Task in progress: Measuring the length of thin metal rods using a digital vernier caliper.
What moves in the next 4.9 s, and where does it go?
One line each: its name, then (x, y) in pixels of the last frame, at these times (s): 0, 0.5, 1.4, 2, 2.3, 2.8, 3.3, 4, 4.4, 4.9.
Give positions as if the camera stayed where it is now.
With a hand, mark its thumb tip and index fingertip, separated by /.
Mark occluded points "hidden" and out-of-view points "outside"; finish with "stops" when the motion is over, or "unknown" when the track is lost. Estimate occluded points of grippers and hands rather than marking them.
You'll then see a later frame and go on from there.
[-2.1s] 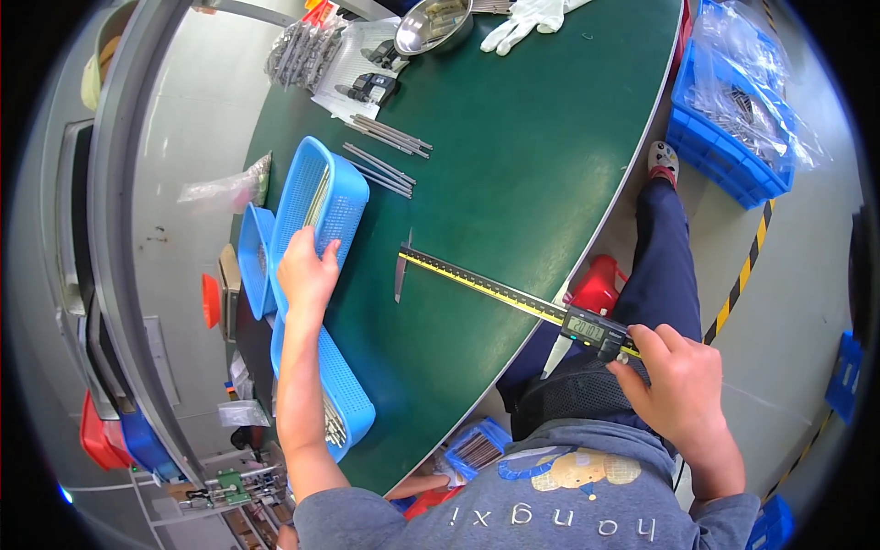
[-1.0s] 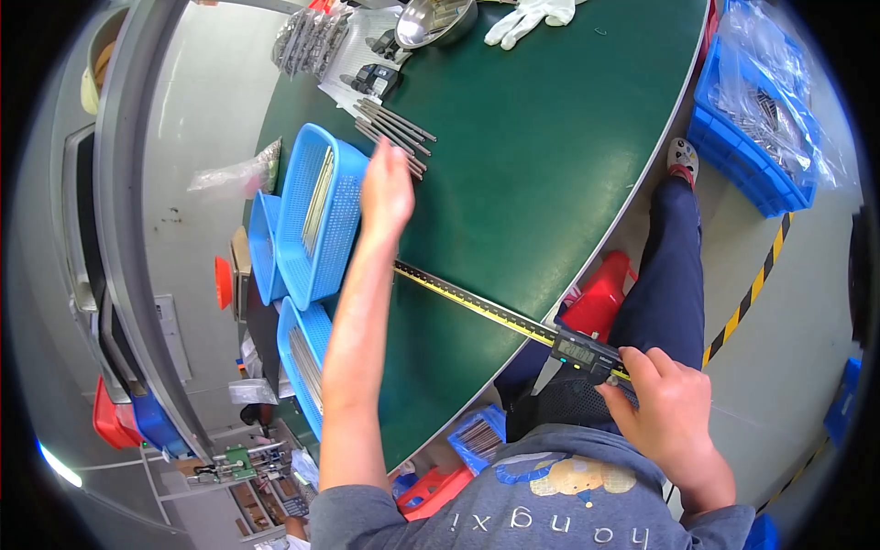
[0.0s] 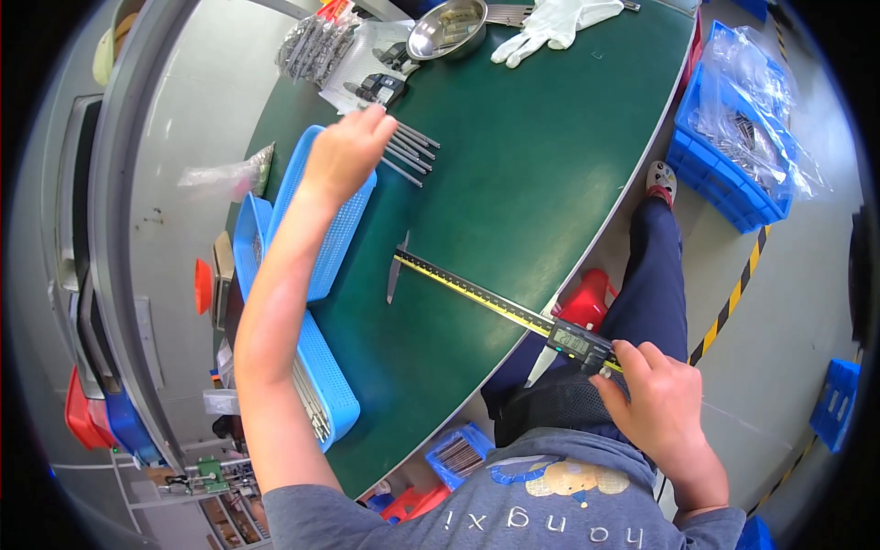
digital vernier caliper: (512, 309) (518, 306) (542, 260) (558, 250) (557, 246) (560, 240) (558, 254) (555, 258) (540, 273) (552, 269)
bunch of short grey metal rods: (404, 148) (402, 147) (390, 160) (380, 171) stops
thin metal rod: hidden hidden hidden hidden (320, 373) (301, 332) (483, 320) (479, 315) (466, 322) (476, 321)
left hand: (371, 133)/(376, 127) (390, 161)/(389, 153) (451, 113)/(421, 120) (305, 353)/(302, 349) (304, 354)/(298, 352) (318, 332)/(308, 331) (521, 359)/(521, 349) (513, 355)/(514, 342) (494, 348)/(499, 337) (500, 350)/(509, 338)
right hand: (600, 382)/(618, 349) (606, 377)/(624, 346) (639, 347)/(657, 315) (658, 328)/(673, 302) (659, 329)/(676, 302) (668, 324)/(682, 295) (660, 344)/(675, 311) (656, 352)/(672, 318) (645, 363)/(654, 329) (649, 362)/(662, 330)

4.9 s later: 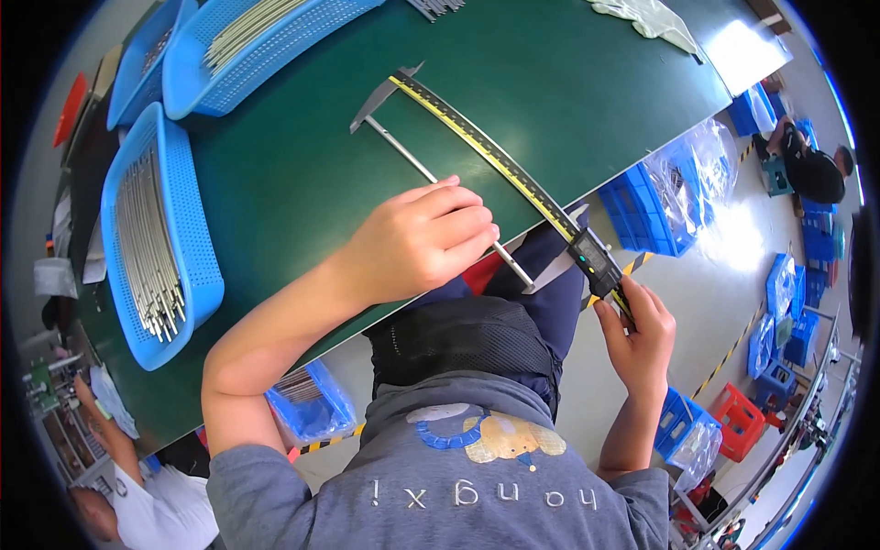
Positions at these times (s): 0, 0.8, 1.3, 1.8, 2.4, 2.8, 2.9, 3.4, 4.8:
digital vernier caliper: (525, 183) (515, 182) (507, 185) (509, 190) (502, 194) (527, 188) (526, 186) (523, 188) (507, 196)
left hand: (467, 243)/(489, 231) (466, 239)/(479, 225) (447, 230)/(479, 217) (447, 224)/(479, 210) (446, 228)/(471, 217) (478, 235)/(486, 226) (476, 235)/(487, 226) (465, 230)/(480, 223) (440, 226)/(466, 209)
right hand: (597, 305)/(618, 280) (590, 305)/(613, 283) (577, 301)/(605, 293) (566, 310)/(602, 286) (578, 305)/(604, 291) (600, 312)/(620, 293) (601, 312)/(621, 292) (601, 316)/(621, 292) (578, 315)/(604, 289)

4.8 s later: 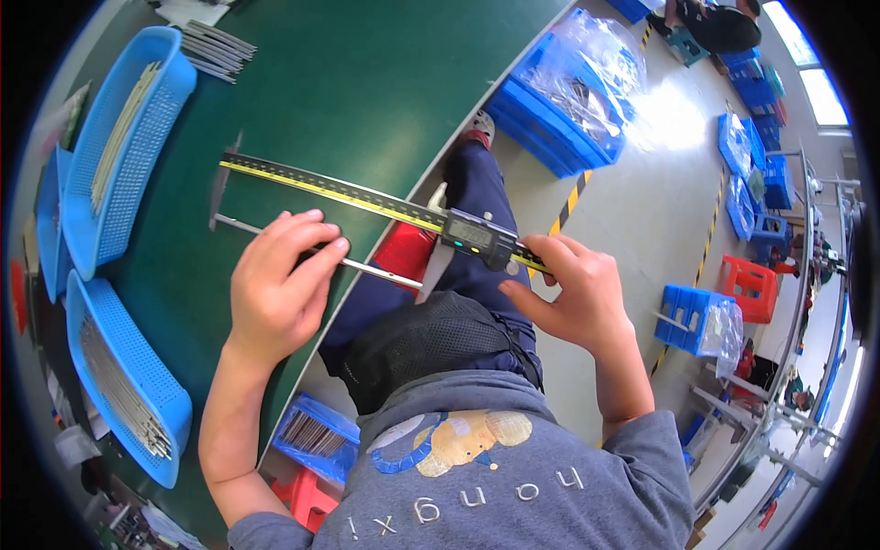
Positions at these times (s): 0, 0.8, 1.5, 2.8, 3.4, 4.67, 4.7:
digital vernier caliper: (385, 205) (407, 177) (423, 169) (407, 182) (392, 196) (387, 207) (389, 204)
thin metal rod: (316, 252) (128, 148) hidden hidden hidden hidden hidden
thin metal rod: hidden hidden (129, 367) (335, 244) (320, 253) stops
left hand: (327, 269)/(340, 244) (136, 141)/(135, 134) (112, 347)/(112, 355) (368, 276)/(368, 261) (341, 271)/(348, 255) (325, 270)/(344, 237) (325, 268)/(343, 236)
right hand: (510, 285)/(524, 249) (533, 263)/(545, 237) (545, 246)/(555, 222) (540, 268)/(552, 238) (524, 277)/(539, 249) (508, 296)/(533, 256) (508, 295)/(533, 255)

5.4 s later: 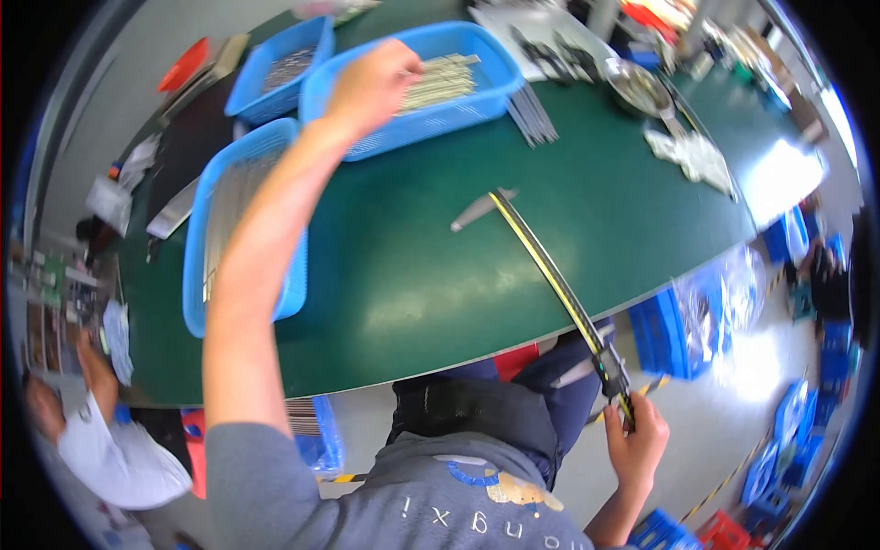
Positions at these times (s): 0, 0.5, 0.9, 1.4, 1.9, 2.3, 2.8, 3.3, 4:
thin metal rod: hidden hidden (242, 196) (523, 313) (520, 305) (518, 303) (510, 304) stops
left hand: (416, 83)/(418, 75) (272, 138)/(265, 133) (247, 182)/(237, 184) (534, 354)/(535, 347) (530, 349)/(536, 340) (523, 343)/(535, 332) (513, 335)/(529, 328) (515, 332)/(532, 325) (498, 316)/(534, 308)
right hand: (607, 413)/(628, 400) (620, 407)/(636, 395) (617, 411)/(637, 398) (612, 412)/(633, 400) (611, 417)/(632, 404) (611, 418)/(630, 405) (606, 418)/(626, 406) (601, 416)/(622, 412) (586, 419)/(616, 409)

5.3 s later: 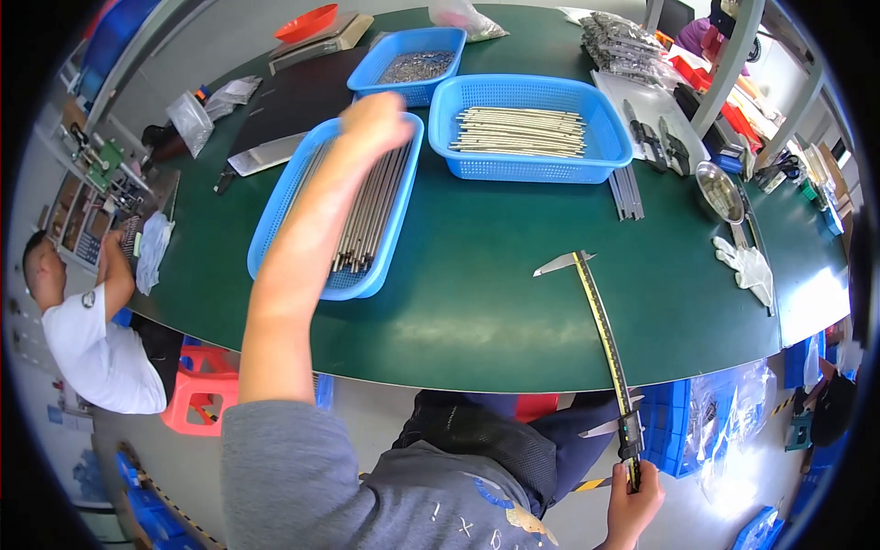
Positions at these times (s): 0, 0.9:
left hand: (406, 132)/(394, 124) (520, 222)/(541, 214)

